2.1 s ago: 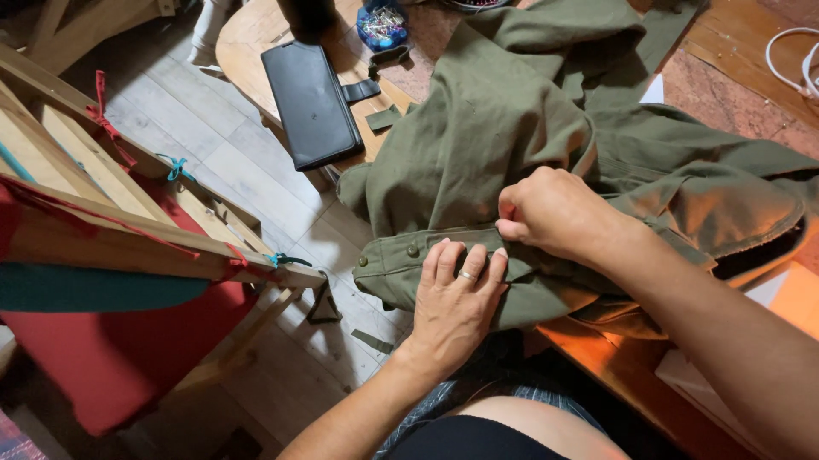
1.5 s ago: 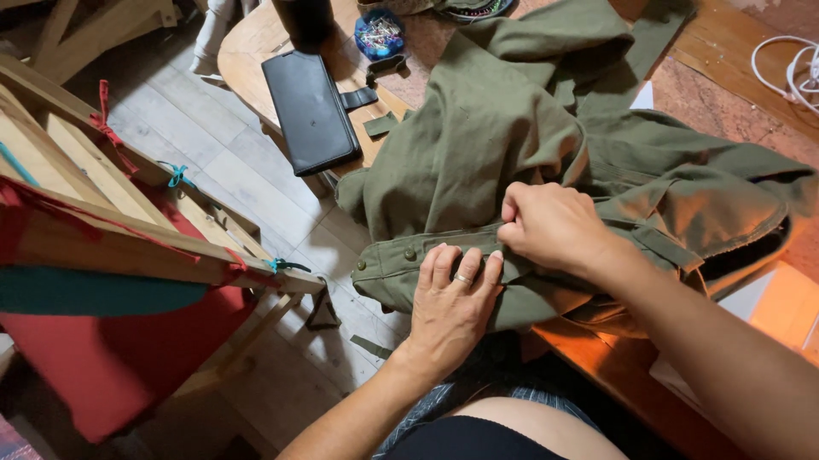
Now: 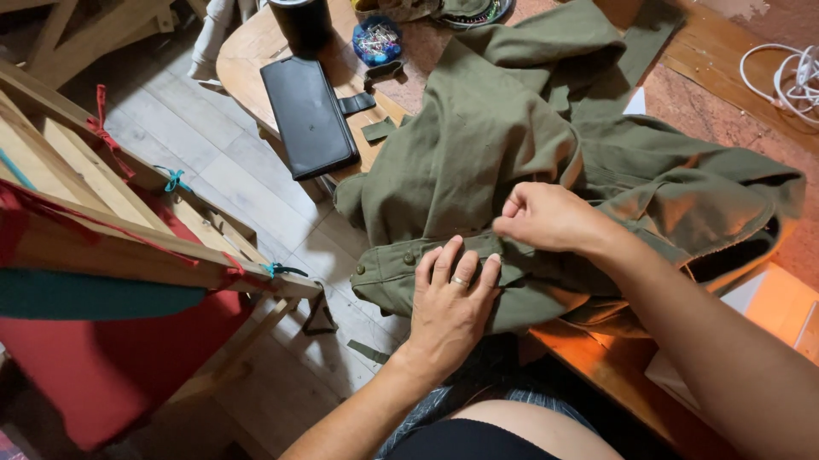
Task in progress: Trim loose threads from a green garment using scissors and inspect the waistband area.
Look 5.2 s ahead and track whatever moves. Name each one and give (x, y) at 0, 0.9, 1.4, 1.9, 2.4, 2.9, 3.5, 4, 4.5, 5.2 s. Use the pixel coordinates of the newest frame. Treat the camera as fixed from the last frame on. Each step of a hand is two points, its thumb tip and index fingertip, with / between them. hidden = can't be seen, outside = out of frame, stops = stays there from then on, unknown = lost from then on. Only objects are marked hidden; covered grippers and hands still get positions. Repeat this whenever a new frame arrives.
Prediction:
olive green garment: (540, 176) (546, 177) (570, 188) (578, 187) (576, 186) (580, 187) (578, 187) (579, 188) (585, 186) (579, 182)
left hand: (498, 284)/(497, 259) (504, 288)/(499, 263) (495, 252)/(484, 244) (488, 244)/(477, 237) (495, 243)/(482, 237) (482, 251)/(475, 246) (497, 255)/(482, 244) (472, 254)/(465, 243) (488, 237)/(482, 226) (483, 241)/(482, 238)
right hand: (494, 235)/(509, 224) (526, 271)/(514, 262) (522, 283)/(513, 260) (532, 287)/(514, 257) (537, 290)/(512, 255) (539, 291)/(511, 256) (539, 290)/(512, 256) (542, 294)/(513, 256) (526, 273)/(521, 249) (515, 242)/(507, 233)

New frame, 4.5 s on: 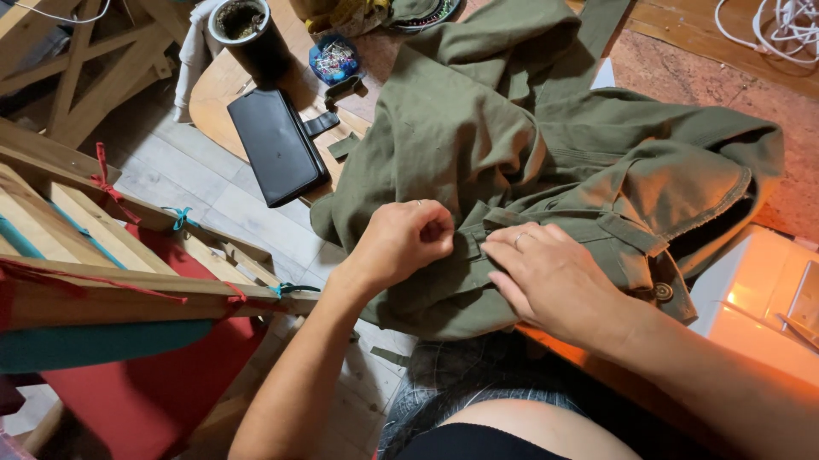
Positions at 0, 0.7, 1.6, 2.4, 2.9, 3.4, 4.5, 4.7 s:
left hand: (454, 241)/(447, 231) (449, 246)/(449, 243) (464, 273)/(455, 255) (445, 259)/(435, 243) (386, 237)/(374, 233) (289, 312)/(293, 309) (221, 257)/(133, 180) unknown
right hand: (493, 274)/(487, 249) (478, 244)/(471, 235) (470, 273)/(475, 262) (479, 234)/(496, 249) (486, 254)/(489, 254) (477, 252)/(478, 249) unknown

